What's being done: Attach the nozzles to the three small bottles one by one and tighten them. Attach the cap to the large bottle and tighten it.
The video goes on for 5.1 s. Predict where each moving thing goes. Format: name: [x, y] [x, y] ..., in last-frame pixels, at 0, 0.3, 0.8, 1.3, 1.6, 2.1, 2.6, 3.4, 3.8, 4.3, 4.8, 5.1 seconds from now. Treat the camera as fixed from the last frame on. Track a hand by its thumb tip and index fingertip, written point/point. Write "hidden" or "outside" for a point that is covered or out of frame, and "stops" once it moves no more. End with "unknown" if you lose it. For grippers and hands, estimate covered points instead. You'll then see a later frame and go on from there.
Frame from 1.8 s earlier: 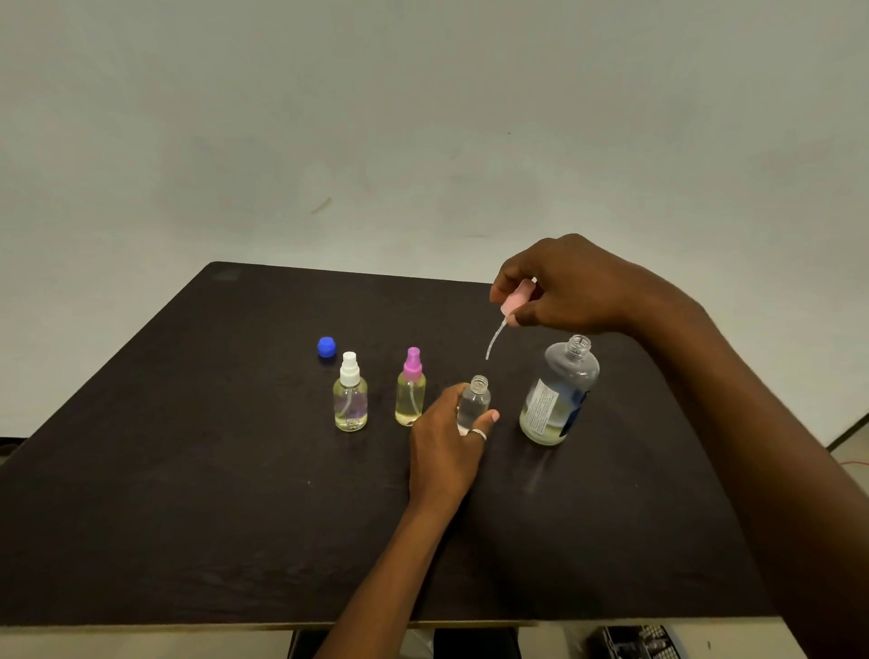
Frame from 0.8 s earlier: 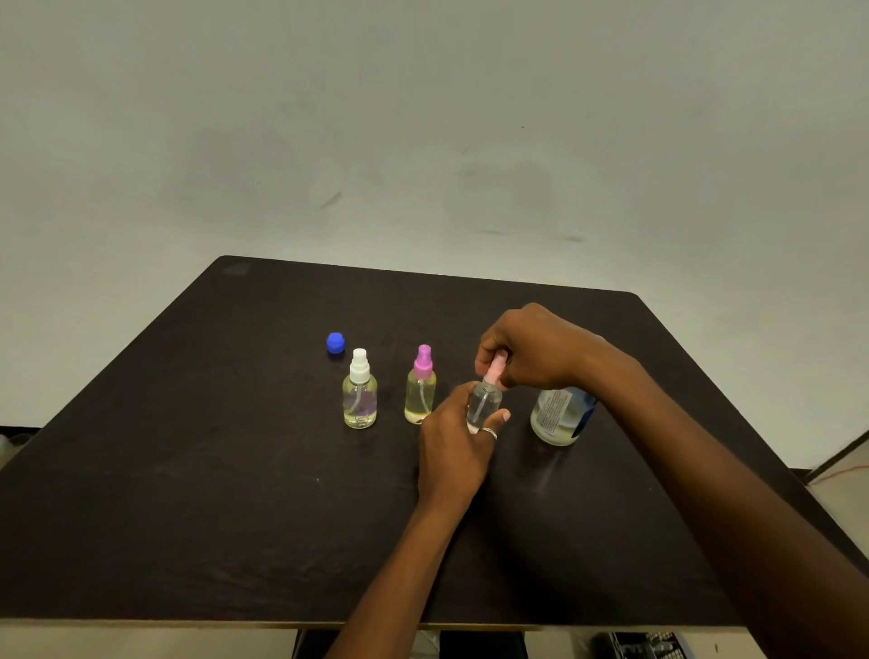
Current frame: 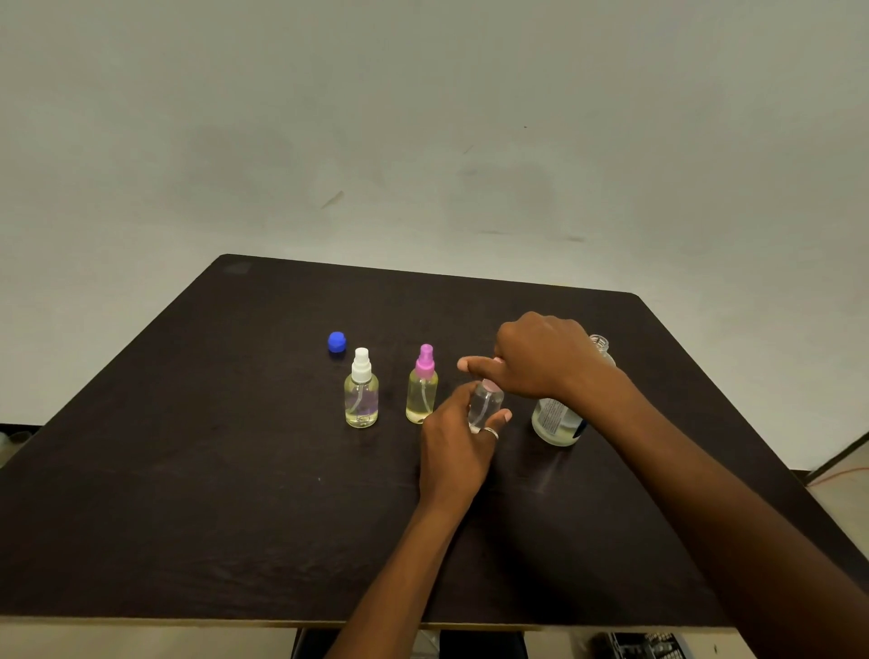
left hand: [509, 410]/[494, 392] [508, 411]/[493, 389] [509, 410]/[494, 392] [509, 411]/[492, 387] [509, 410]/[494, 391] [508, 411]/[492, 387] [508, 412]/[490, 388] [500, 413]/[485, 390] [507, 419]/[487, 389] [411, 433]/[355, 400] [394, 443]/[324, 384] [392, 441]/[326, 384]
right hand: [459, 358]/[523, 372] [494, 381]/[477, 373] [463, 360]/[525, 372] [492, 377]/[478, 377] [464, 364]/[520, 374] [493, 388]/[473, 375] [488, 378]/[484, 378] [484, 379]/[487, 373] [481, 380]/[486, 371] [443, 350]/[465, 339] [357, 316]/[345, 316] [352, 342]/[336, 332]

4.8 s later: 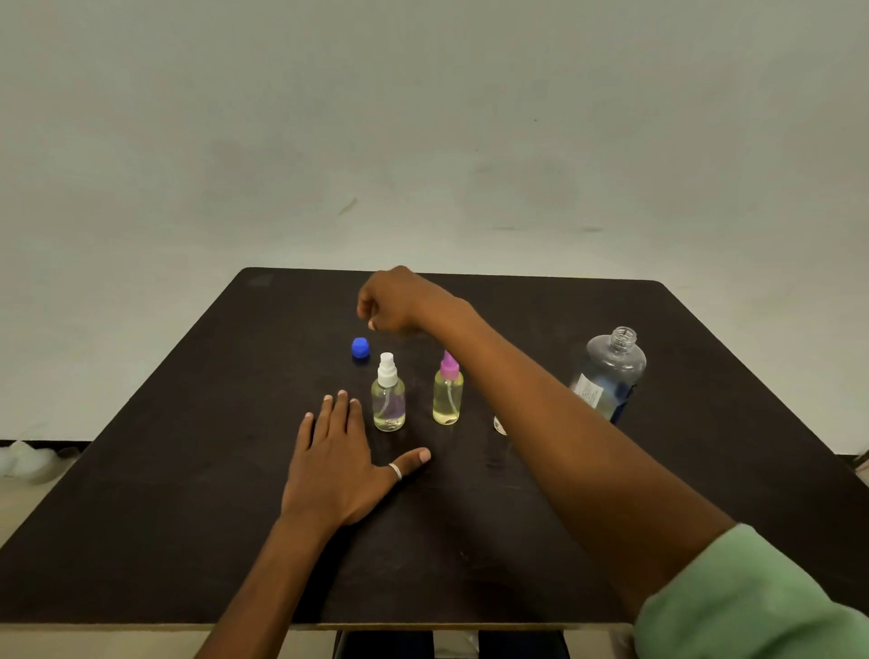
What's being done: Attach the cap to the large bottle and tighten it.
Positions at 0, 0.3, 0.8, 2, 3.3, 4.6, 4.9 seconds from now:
blue bottle cap: [360, 348] [358, 347] [367, 357] [630, 318] [596, 313] [599, 324] [603, 319]
left hand: [423, 445]/[350, 389] [421, 443]/[352, 389] [421, 440]/[352, 388] [663, 413]/[582, 345] [603, 397]/[555, 363] stops
right hand: [379, 321]/[366, 321] [374, 347]/[358, 338] [372, 348]/[364, 345] [632, 329]/[614, 313] [584, 325]/[588, 315] [574, 313]/[607, 323] [570, 304]/[619, 316]

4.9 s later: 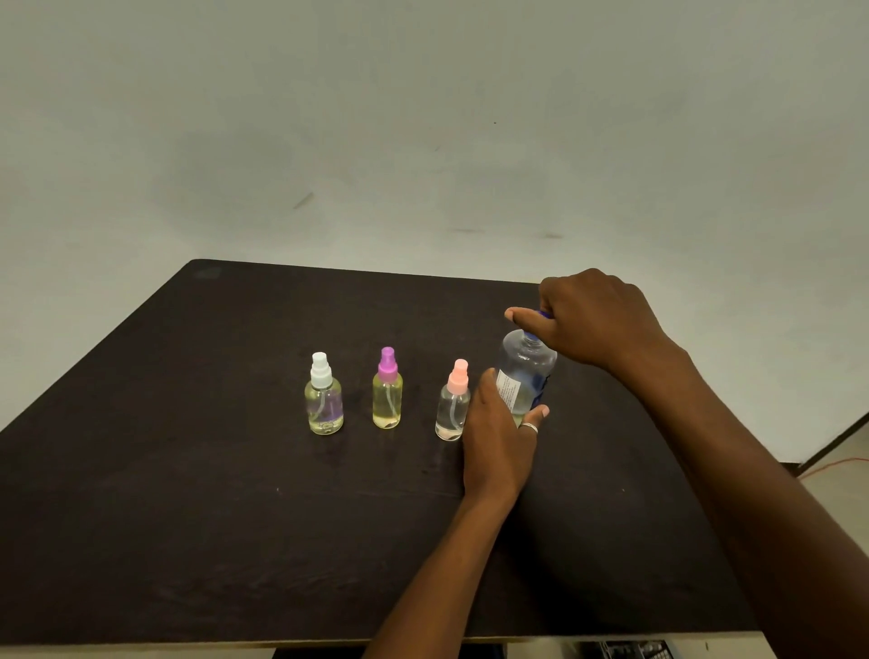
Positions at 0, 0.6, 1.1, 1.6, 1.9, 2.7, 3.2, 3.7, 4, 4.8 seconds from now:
left hand: [545, 406]/[496, 368] [545, 405]/[499, 367] [546, 404]/[499, 368] [546, 406]/[500, 368] [546, 405]/[500, 368] [546, 405]/[499, 366] [545, 405]/[499, 368] [546, 405]/[500, 369] [546, 405]/[500, 370] [540, 428]/[494, 389]
right hand: [509, 309]/[559, 322] [535, 331]/[522, 316] [510, 306]/[567, 329] [543, 331]/[516, 318] [531, 328]/[524, 320] [546, 335]/[519, 318] [536, 335]/[520, 317] [519, 329]/[539, 328] [510, 324]/[556, 327] [513, 319]/[546, 327]

